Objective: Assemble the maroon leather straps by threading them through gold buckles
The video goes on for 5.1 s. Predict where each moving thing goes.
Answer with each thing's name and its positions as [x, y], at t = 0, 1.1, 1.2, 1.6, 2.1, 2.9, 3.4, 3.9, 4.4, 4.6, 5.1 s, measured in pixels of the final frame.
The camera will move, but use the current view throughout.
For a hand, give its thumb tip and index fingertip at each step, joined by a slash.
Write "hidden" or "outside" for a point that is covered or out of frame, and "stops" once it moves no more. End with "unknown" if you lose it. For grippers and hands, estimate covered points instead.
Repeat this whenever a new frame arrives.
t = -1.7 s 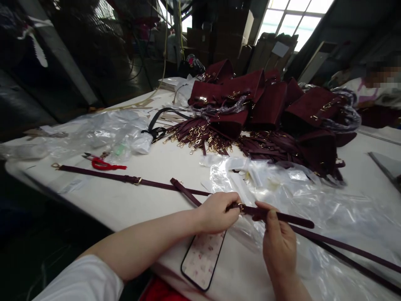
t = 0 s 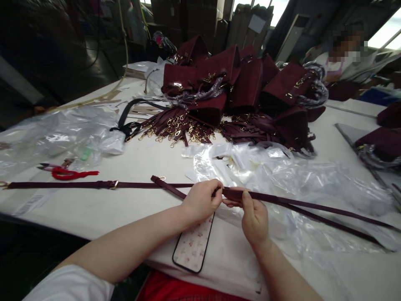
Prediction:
long maroon leather strap: [294, 202] [317, 207] [325, 209] [330, 210] [301, 208] [263, 190] [262, 189] [230, 193] [228, 192] [229, 199] [272, 204]
short maroon strap with gold buckle: [187, 198] [192, 193] [195, 194] [199, 190] [197, 200] [207, 179] [192, 177] [194, 170] [196, 171] [200, 183] [191, 202]
left hand: [220, 191]/[224, 192] [231, 202]/[227, 196] [233, 204]/[229, 198] [232, 203]/[227, 196] [229, 193]/[238, 192] [197, 185]/[199, 177] [189, 185]/[192, 184] [193, 174]/[194, 174] [194, 177]/[200, 176] [200, 190]/[209, 185] [196, 217]/[205, 211]
right hand: [245, 192]/[230, 190] [239, 190]/[240, 205] [236, 191]/[236, 205] [251, 188]/[239, 192] [228, 205]/[228, 195] [255, 188]/[251, 183] [258, 185]/[260, 177] [185, 239]/[186, 216] [184, 236]/[185, 215] [204, 213]/[204, 192] [236, 211]/[233, 214]

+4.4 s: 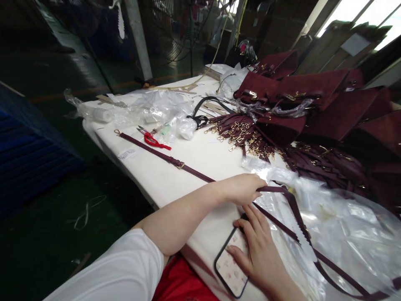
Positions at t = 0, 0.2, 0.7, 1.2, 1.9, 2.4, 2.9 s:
long maroon leather strap: [306, 234] [312, 246] outside outside [393, 299] outside [399, 297]
short maroon strap with gold buckle: [263, 189] [271, 205] [267, 224] [278, 234] [269, 206] [266, 208] [267, 213]
left hand: [261, 195]/[264, 195] [273, 214]/[280, 213] [279, 247]/[287, 245] [293, 253]/[285, 247] [289, 224]/[288, 215] [290, 229]/[289, 224] [291, 237]/[297, 229]
right hand: [230, 247]/[236, 226] [266, 238]/[277, 218] [321, 265]/[316, 266] [303, 248]/[309, 267] [309, 267]/[308, 254] [308, 249]/[305, 245] [334, 255]/[316, 253]

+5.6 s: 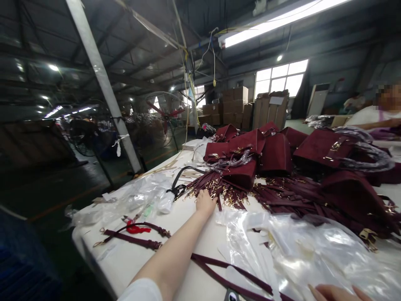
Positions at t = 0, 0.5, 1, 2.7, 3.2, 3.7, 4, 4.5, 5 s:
long maroon leather strap: hidden hidden [244, 216] [317, 290] outside [294, 298] outside outside outside
left hand: [215, 197]/[209, 193] [216, 196]/[213, 194] [252, 246]/[250, 266] [212, 224]/[199, 226] [263, 276]/[252, 282] [231, 248]/[223, 254] [260, 263]/[258, 269] [278, 206]/[272, 202] [234, 199]/[228, 202]

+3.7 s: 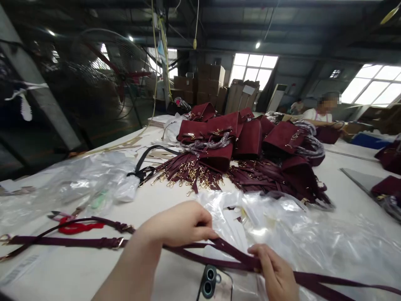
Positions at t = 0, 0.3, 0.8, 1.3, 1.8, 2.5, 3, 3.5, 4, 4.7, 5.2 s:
long maroon leather strap: [276, 269] [283, 269] [280, 269] [279, 268] [275, 269] [285, 272] [303, 277] [330, 279] [333, 278] [335, 279] [337, 276]
short maroon strap with gold buckle: hidden hidden hidden hidden [210, 192] [223, 183] [216, 238] [216, 246] [209, 246] stops
left hand: [219, 237]/[208, 243] [239, 241]/[236, 246] [250, 186]/[245, 183] [216, 183]/[209, 186] [201, 193]/[200, 192] [228, 185]/[221, 187] [238, 196]/[238, 213] [273, 250]/[274, 256] [261, 250]/[260, 260] [262, 249]/[256, 255] [270, 263]/[264, 242]
right hand: [258, 249]/[249, 260] [237, 250]/[241, 268] unknown

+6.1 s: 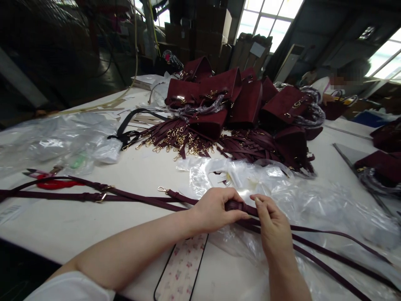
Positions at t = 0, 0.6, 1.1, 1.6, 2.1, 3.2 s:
long maroon leather strap: [301, 229] [296, 231] [312, 232] [296, 201] [294, 202] [281, 214]
short maroon strap with gold buckle: [193, 202] [199, 206] [225, 190] [216, 191] [221, 189] [225, 206]
left hand: [249, 219]/[243, 210] [250, 207]/[251, 207] [238, 193]/[239, 198] [217, 200]/[225, 198] [225, 196]/[232, 195] [236, 220]/[238, 211]
right hand: [256, 200]/[253, 212] [247, 209]/[239, 199] [269, 211]/[270, 205] [316, 217]/[311, 204] [304, 209]/[302, 205] [276, 211]/[277, 208]

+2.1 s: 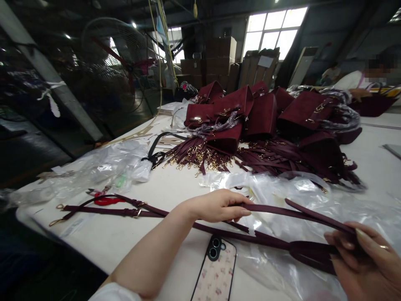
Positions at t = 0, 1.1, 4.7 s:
long maroon leather strap: [332, 223] [316, 235] [244, 237]
short maroon strap with gold buckle: [244, 207] [251, 225] [91, 219]
left hand: [249, 214]/[257, 213] [265, 241]/[266, 231] [261, 176]/[245, 184]
right hand: [350, 232]/[348, 227] [313, 233]/[314, 229] unknown

